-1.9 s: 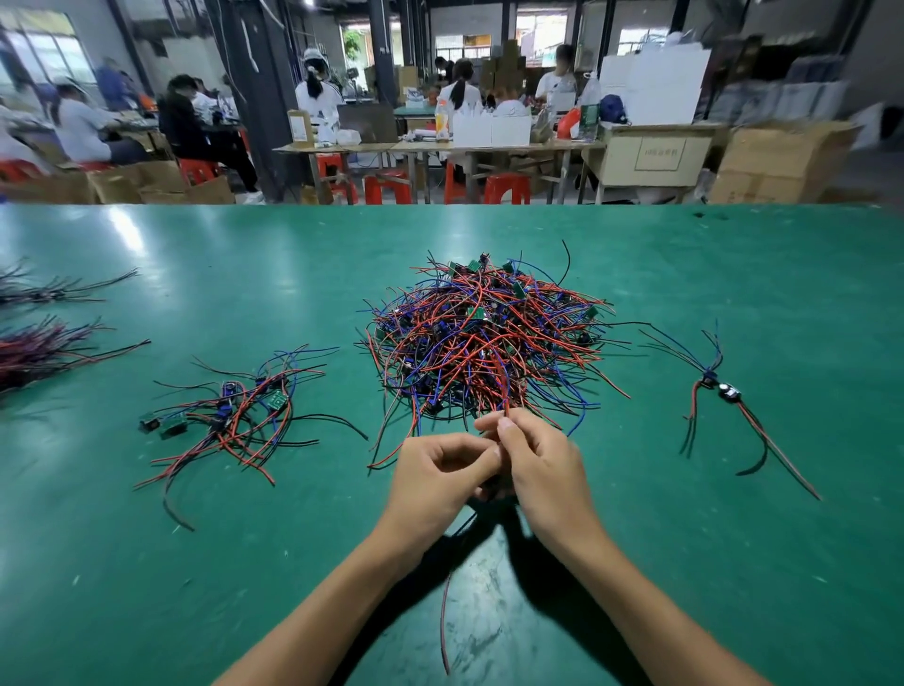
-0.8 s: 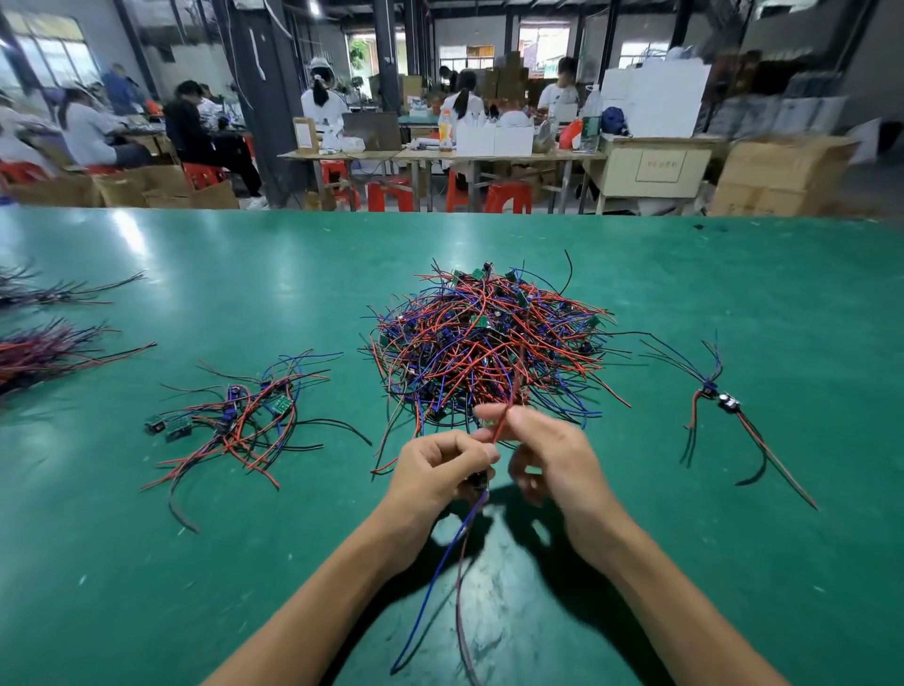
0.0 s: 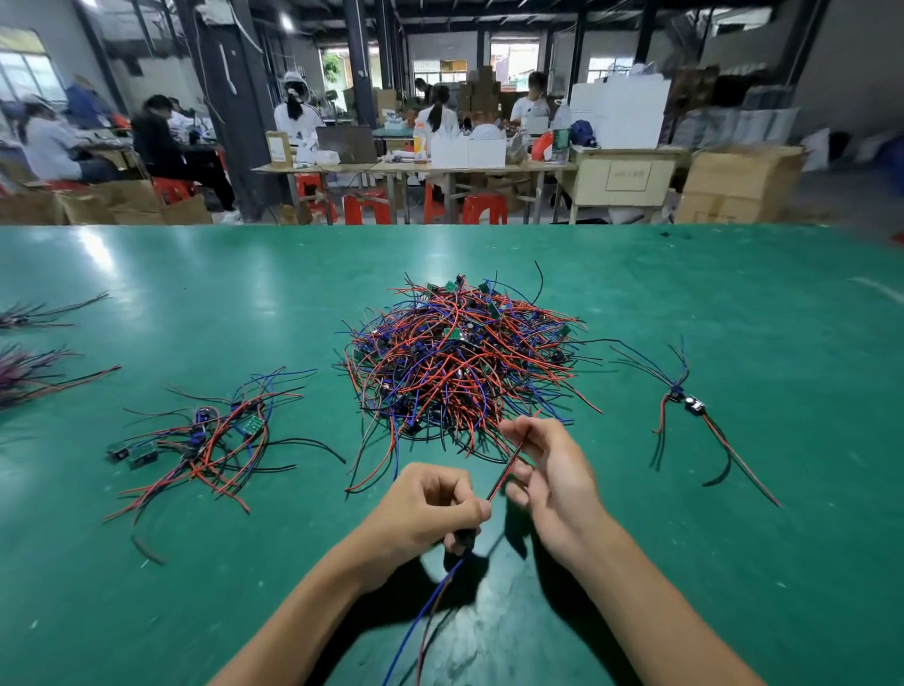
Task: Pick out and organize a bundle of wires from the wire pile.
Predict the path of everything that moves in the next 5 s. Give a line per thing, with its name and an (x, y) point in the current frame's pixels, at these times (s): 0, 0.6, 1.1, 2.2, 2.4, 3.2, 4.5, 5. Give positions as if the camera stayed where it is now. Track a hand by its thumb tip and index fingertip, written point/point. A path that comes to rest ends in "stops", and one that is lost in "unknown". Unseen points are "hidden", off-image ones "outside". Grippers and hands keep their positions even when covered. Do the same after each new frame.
small circuit board with red, black and blue wires: (463, 537) (429, 442) (477, 440) (470, 511) (478, 531) (463, 499) (507, 433) (505, 419)
left hand: (495, 506)/(470, 523) (421, 421)/(421, 427) (472, 467)/(460, 441) (490, 486)/(492, 497) (505, 505)/(502, 518) (480, 471)/(483, 486) (448, 452)/(459, 453) (449, 445)/(453, 440)
right hand: (521, 424)/(512, 425) (427, 469)/(437, 434) (484, 412)/(470, 436) (501, 433)/(469, 445) (537, 416)/(505, 426) (475, 437)/(453, 453) (530, 410)/(521, 393) (537, 394)/(539, 384)

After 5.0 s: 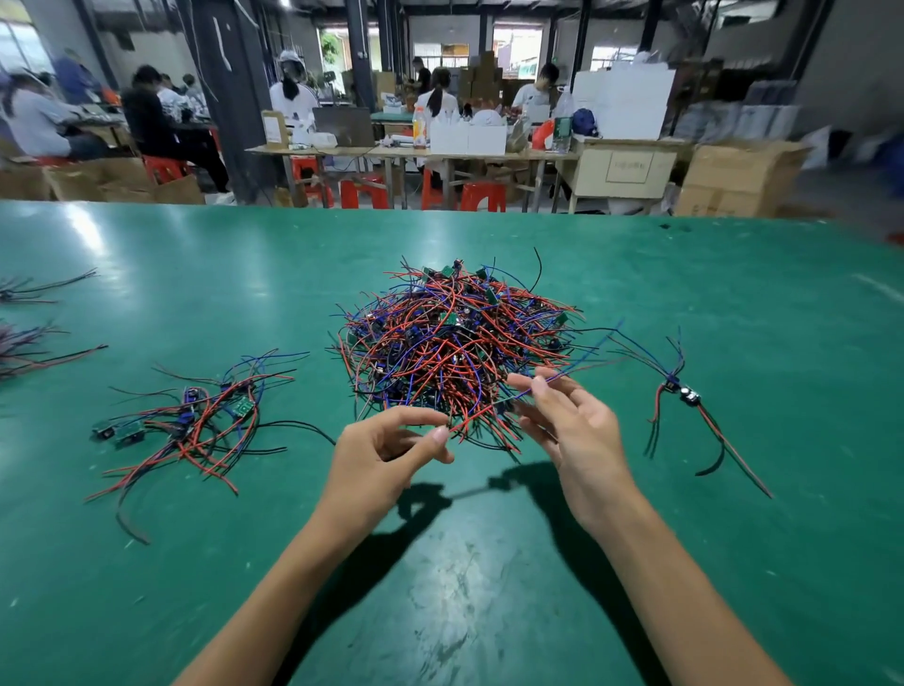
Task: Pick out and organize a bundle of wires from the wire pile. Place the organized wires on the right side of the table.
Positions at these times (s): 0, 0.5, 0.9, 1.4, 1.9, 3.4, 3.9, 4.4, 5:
small circuit board with red, black and blue wires: (501, 403) (677, 377) (681, 379) stops
small circuit board with short colored wires: hidden hidden hidden (569, 365) (470, 442) (218, 340) (224, 391) stops
left hand: (444, 428)/(447, 423) (422, 424)/(440, 426) (416, 422)/(434, 424) (417, 425)/(434, 426) (465, 448)/(458, 392) (210, 354)/(203, 326) (321, 402)/(317, 393) (425, 436)/(426, 419) (397, 419)/(396, 430)
right hand: (533, 379)/(536, 369) (661, 369)/(683, 362) (657, 382)/(661, 348) (581, 364)/(578, 375) (461, 420)/(456, 425) (480, 406)/(467, 406) (498, 405)/(503, 416) (534, 377)/(541, 410) (536, 387)/(537, 370)

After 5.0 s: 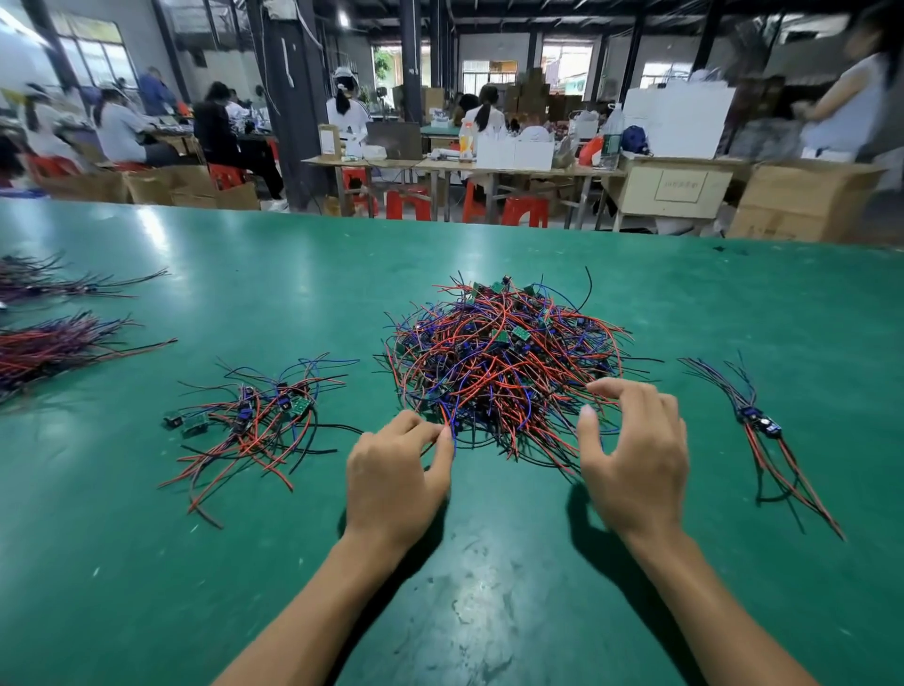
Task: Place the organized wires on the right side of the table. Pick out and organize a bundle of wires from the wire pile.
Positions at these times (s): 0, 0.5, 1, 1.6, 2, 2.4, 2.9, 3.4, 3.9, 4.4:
small circuit board with red, black and blue wires: hidden (475, 448) (469, 416) (465, 426) (449, 416) (415, 397) (371, 394) (381, 388) (383, 383) (457, 422)
left hand: (447, 431)/(445, 442) (476, 451)/(476, 454) (437, 449)/(455, 412) (478, 437)/(469, 422) (451, 417)/(450, 413) (412, 393)/(413, 390) (350, 374)/(368, 389) (366, 369)/(365, 383) (365, 356)/(377, 370) (442, 395)/(441, 411)
right hand: (590, 410)/(592, 392) (477, 453)/(467, 425) (523, 432)/(513, 413) (513, 424)/(524, 393) (488, 452)/(496, 436) (482, 460)/(492, 415) (497, 462)/(501, 419) (498, 464)/(497, 426) (479, 462)/(480, 423) (513, 423)/(549, 391)

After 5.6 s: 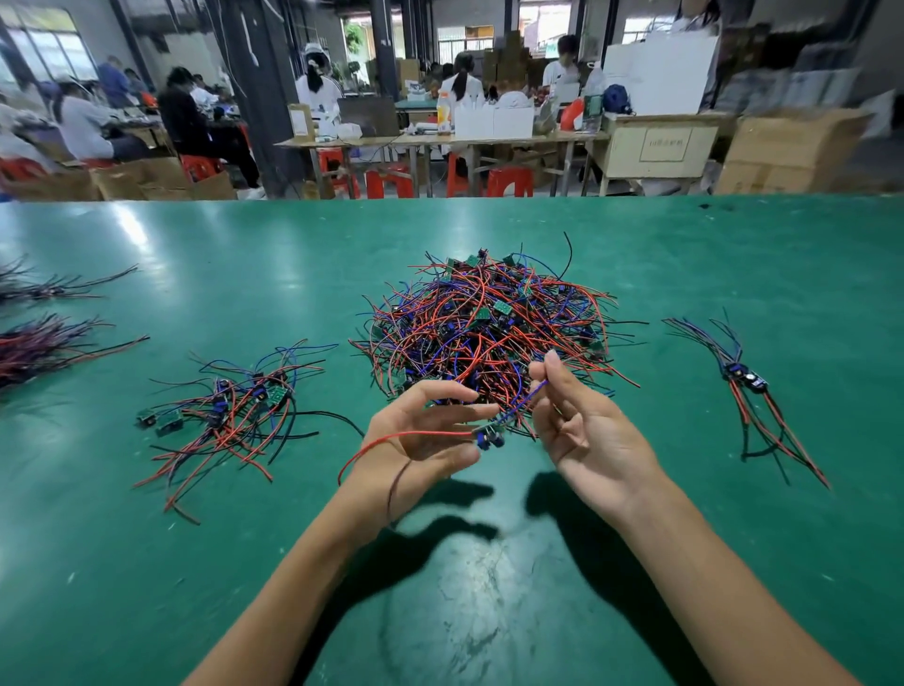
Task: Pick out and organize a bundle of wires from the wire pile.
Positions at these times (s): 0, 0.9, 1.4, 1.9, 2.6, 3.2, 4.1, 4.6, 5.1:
small circuit board with red, black and blue wires: (489, 437) (493, 492) (483, 467) (469, 472) (487, 447) (491, 458) (509, 508) (499, 499) (504, 514)
left hand: (481, 449)/(470, 403) (511, 447)/(526, 457) (500, 434)/(510, 429) (479, 422)/(498, 430) (485, 434)/(499, 428) (492, 430)/(504, 442) (523, 474)/(529, 488) (516, 466)/(523, 478) (524, 482)/(528, 502)
right hand: (546, 359)/(535, 359) (525, 371)/(555, 352) (538, 374)/(561, 353) (513, 387)/(548, 371) (500, 392)/(499, 407) (495, 399)/(492, 410) (551, 392)/(536, 398) (564, 374)/(543, 378) (539, 400)/(527, 408)

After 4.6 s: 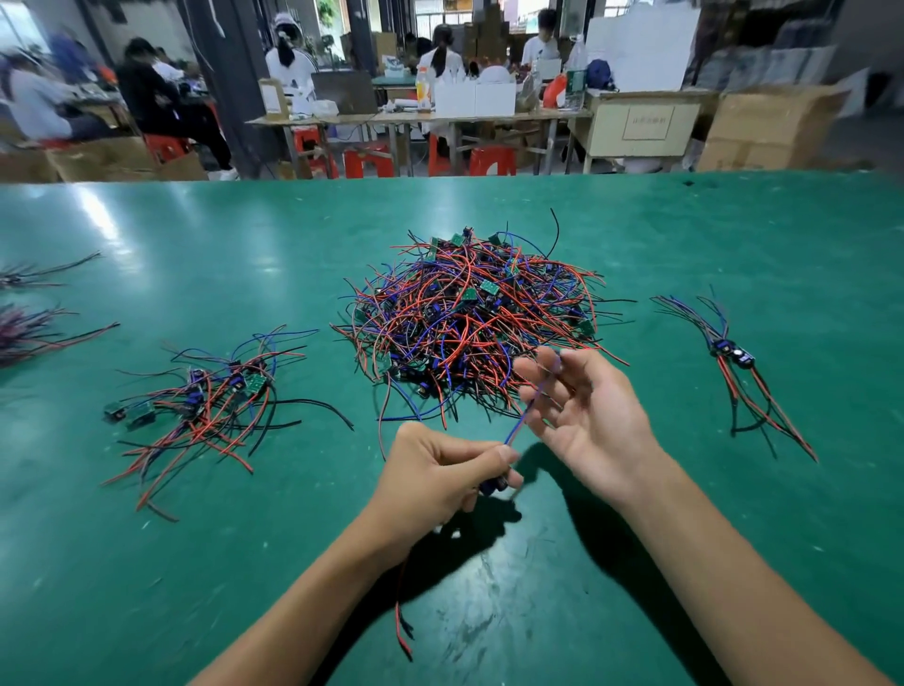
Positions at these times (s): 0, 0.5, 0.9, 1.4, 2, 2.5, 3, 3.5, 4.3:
small circuit board with red, black and blue wires: (492, 482) (497, 497) (492, 458) (443, 390) (471, 373) (533, 350) (487, 414) (480, 436) (457, 451)
left hand: (509, 449)/(516, 461) (517, 464)/(522, 485) (503, 423)/(519, 434) (433, 376)/(444, 366) (424, 369)/(435, 366) (461, 393)/(451, 360) (480, 400)/(513, 408) (488, 412)/(511, 412) (473, 413)/(480, 418)
right hand: (556, 353)/(534, 358) (531, 381)/(519, 389) (555, 340)/(494, 361) (435, 462)/(444, 404) (486, 371)/(476, 384) (542, 349)/(538, 353) (490, 399)/(489, 416) (496, 375)/(477, 388) (486, 395)/(486, 393)

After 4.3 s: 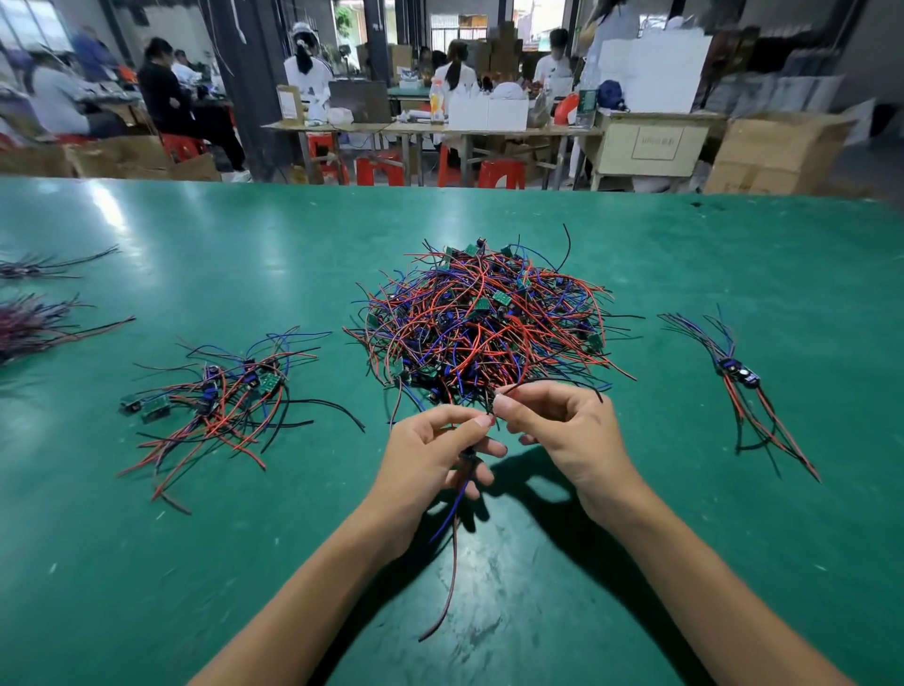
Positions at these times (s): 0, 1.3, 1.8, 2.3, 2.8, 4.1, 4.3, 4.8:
small circuit board with red, black and blue wires: (468, 455) (485, 447) (476, 458) (469, 477) (488, 478) (481, 475) (472, 479) (475, 500)
left hand: (484, 419)/(490, 425) (484, 412)/(504, 432) (490, 430)/(503, 440) (490, 430)/(503, 443) (517, 457)/(524, 475) (515, 458)/(518, 474) (491, 435)/(502, 440) (502, 455)/(516, 469)
right hand: (499, 403)/(498, 401) (508, 393)/(503, 377) (496, 399)/(484, 383) (495, 410)/(475, 422) (575, 370)/(557, 369) (580, 392)/(588, 389) (536, 372)/(506, 378) (547, 383)/(526, 384)

